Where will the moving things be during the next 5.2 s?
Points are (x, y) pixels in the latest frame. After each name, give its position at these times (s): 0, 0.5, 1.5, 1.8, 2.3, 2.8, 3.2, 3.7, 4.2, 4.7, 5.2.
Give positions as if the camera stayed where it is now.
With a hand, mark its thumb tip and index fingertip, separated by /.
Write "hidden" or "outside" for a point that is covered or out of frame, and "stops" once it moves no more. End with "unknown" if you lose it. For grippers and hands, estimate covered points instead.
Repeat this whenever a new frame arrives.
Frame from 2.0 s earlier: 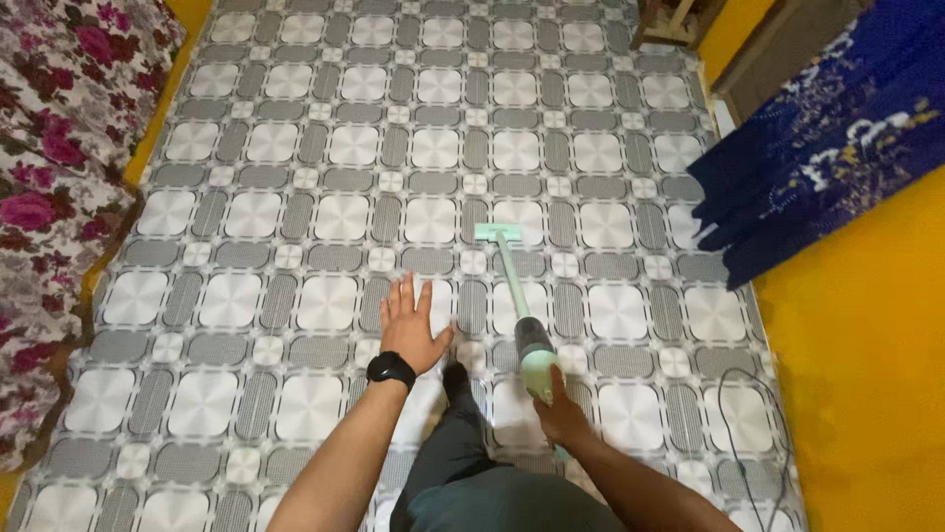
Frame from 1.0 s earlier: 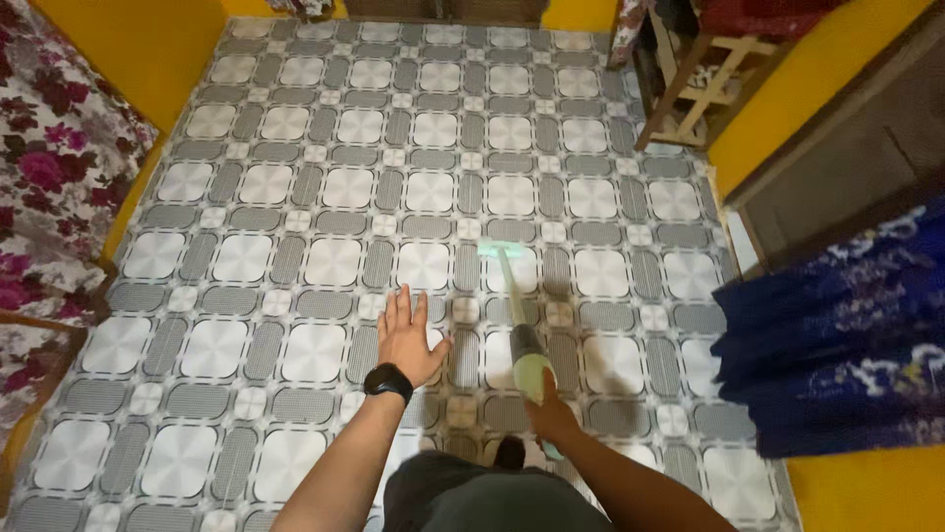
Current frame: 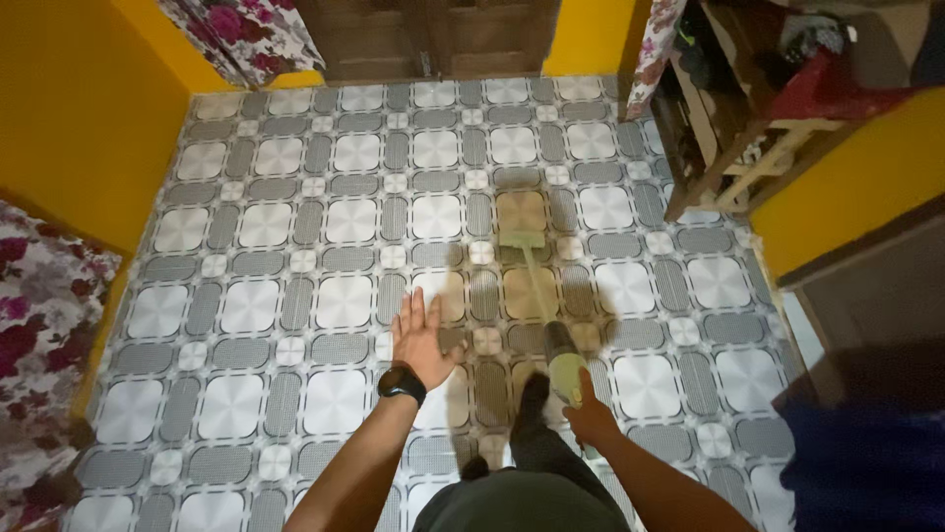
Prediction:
mint green stick vacuum cleaner: (557, 332) (547, 244) (536, 114) (534, 87) (542, 61) (544, 61) (541, 92) (537, 148) (539, 216) (548, 319) (567, 425)
left hand: (459, 349)/(433, 295) (465, 229)/(440, 185) (450, 63)/(430, 23) (461, 29)/outside (465, 25)/outside (464, 32)/(438, 4) (454, 50)/(430, 18) (450, 112)/(428, 76) (453, 202)/(423, 165) (444, 318)/(415, 271) (457, 479)/(425, 421)
right hand: (568, 412)/(588, 368) (559, 303)/(575, 265) (542, 158)/(559, 129) (540, 131)/(555, 103) (549, 102)/(562, 75) (550, 103)/(565, 76) (548, 135)/(566, 107) (545, 198)/(565, 169) (550, 279)/(567, 242) (560, 394)/(579, 346) (579, 514)/(598, 456)

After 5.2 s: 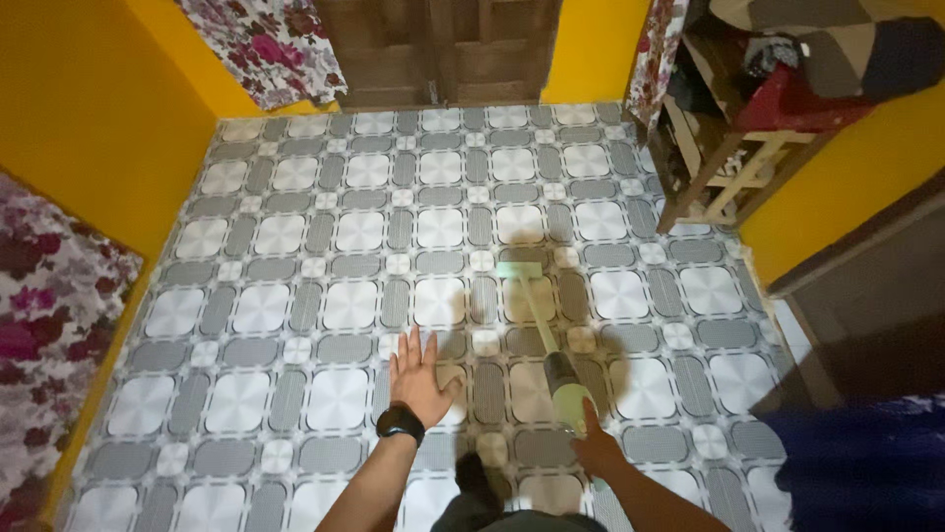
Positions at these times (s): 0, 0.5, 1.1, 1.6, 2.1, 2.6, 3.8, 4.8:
mint green stick vacuum cleaner: (558, 364) (575, 473) outside outside outside outside outside (555, 302)
left hand: (457, 382)/(430, 332) outside/(459, 486) outside outside outside outside outside (473, 297)/(452, 258)
right hand: (569, 442)/(587, 391) outside/(612, 517) outside outside outside outside outside (564, 364)/(583, 326)

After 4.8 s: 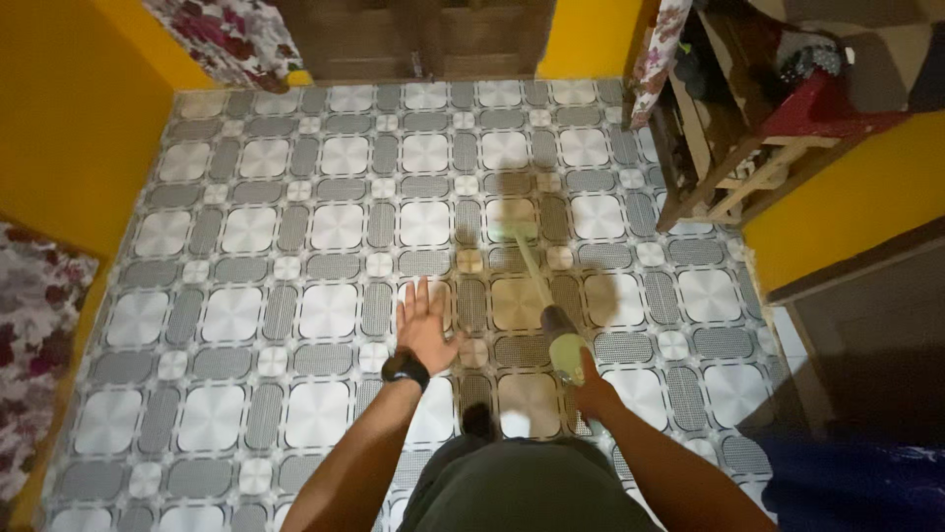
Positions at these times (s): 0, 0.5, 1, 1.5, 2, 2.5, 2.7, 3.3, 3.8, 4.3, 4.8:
mint green stick vacuum cleaner: (555, 318) (558, 208) (558, 131) (551, 73) (550, 43) (537, 54) (539, 56) (550, 87) (555, 150) (582, 241) (581, 346)
left hand: (465, 331)/(439, 285) (483, 198)/(459, 162) (484, 115)/(457, 87) (485, 47)/(466, 17) (486, 22)/outside (486, 14)/outside (486, 14)/outside (480, 55)/(457, 29) (495, 140)/(465, 112) (506, 227)/(478, 189) (478, 375)/(444, 325)
right hand: (566, 388)/(586, 344) (568, 268)/(585, 232) (571, 180)/(584, 149) (564, 116)/(578, 89) (560, 87)/(577, 61) (545, 102)/(558, 75) (543, 103)/(555, 76) (557, 139)/(572, 109) (566, 210)/(579, 174) (596, 310)/(612, 267) (595, 430)/(615, 378)

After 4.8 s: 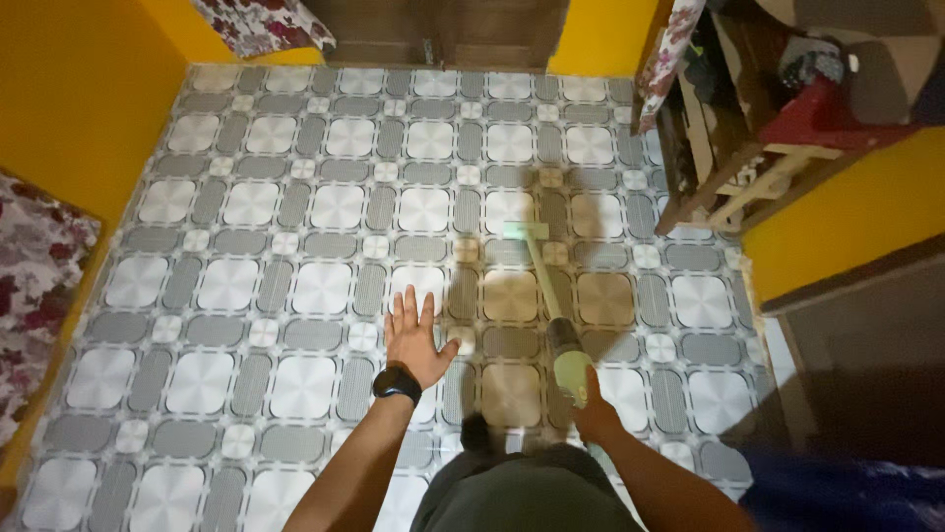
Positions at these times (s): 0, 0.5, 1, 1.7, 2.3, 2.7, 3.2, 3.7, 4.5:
mint green stick vacuum cleaner: (561, 330) (568, 481) outside outside outside outside outside outside (590, 457)
left hand: (455, 343)/(426, 293) outside/(446, 526) outside outside outside outside outside outside outside/(475, 487)
right hand: (568, 410)/(592, 362) outside/(603, 524) outside outside outside outside outside outside outside

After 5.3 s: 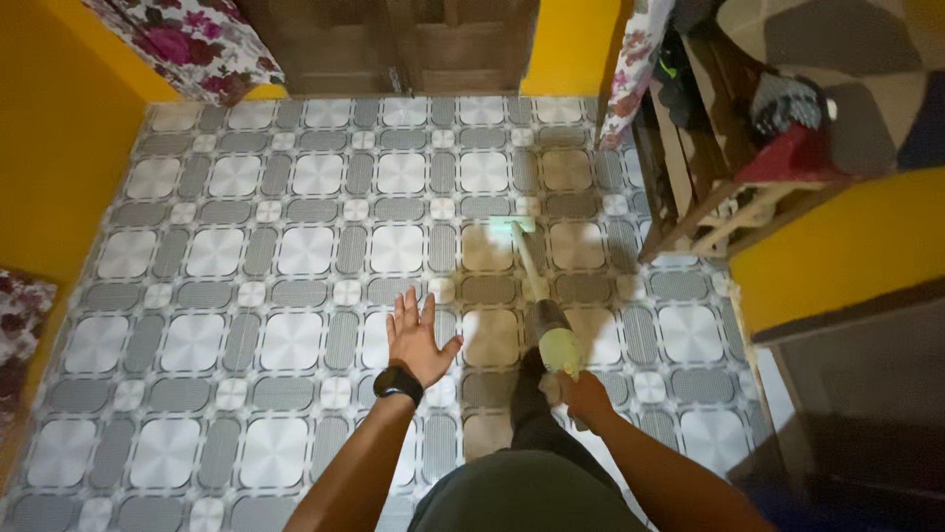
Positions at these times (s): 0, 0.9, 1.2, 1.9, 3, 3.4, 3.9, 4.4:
mint green stick vacuum cleaner: (548, 312) (532, 130) (520, 96) (513, 84) (521, 148) (521, 204) (542, 313) (540, 439)
left hand: (459, 340)/(427, 295) (450, 130)/(423, 95) (435, 74)/(410, 35) (420, 53)/(390, 17) (434, 122)/(405, 89) (433, 210)/(405, 168) (436, 353)/(407, 304) (416, 525)/(379, 465)
right hand: (560, 371)/(566, 390) (538, 173)/(549, 191) (528, 136)/(536, 158) (520, 124)/(527, 144) (528, 189)/(539, 209) (530, 252)/(532, 271) (555, 374)/(559, 393) (556, 521)/outside

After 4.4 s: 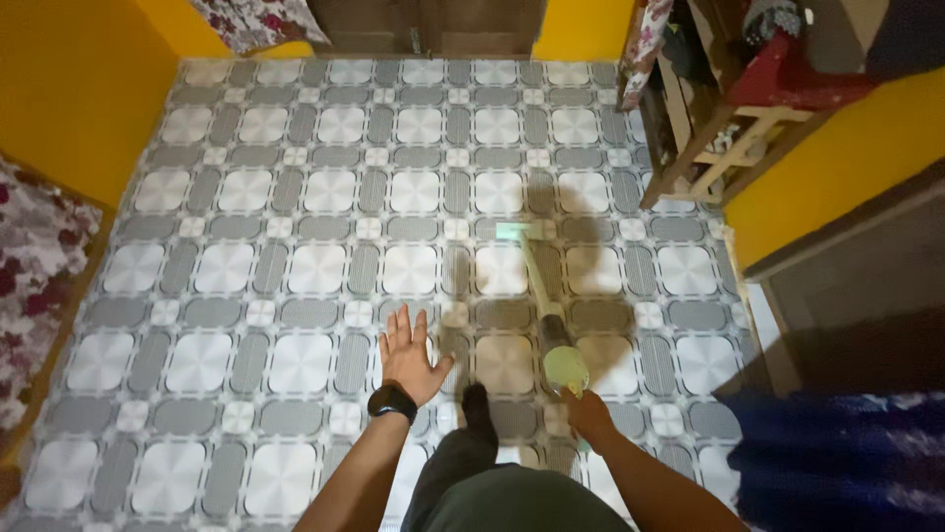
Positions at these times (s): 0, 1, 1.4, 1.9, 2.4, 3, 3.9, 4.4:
mint green stick vacuum cleaner: (552, 325) outside outside outside outside outside (522, 429) (504, 311)
left hand: (450, 359)/(418, 311) outside outside outside outside outside (413, 509)/(378, 455) (406, 347)/(378, 301)
right hand: (565, 389)/(569, 407) outside outside outside outside outside (534, 496)/(538, 513) (516, 368)/(519, 383)

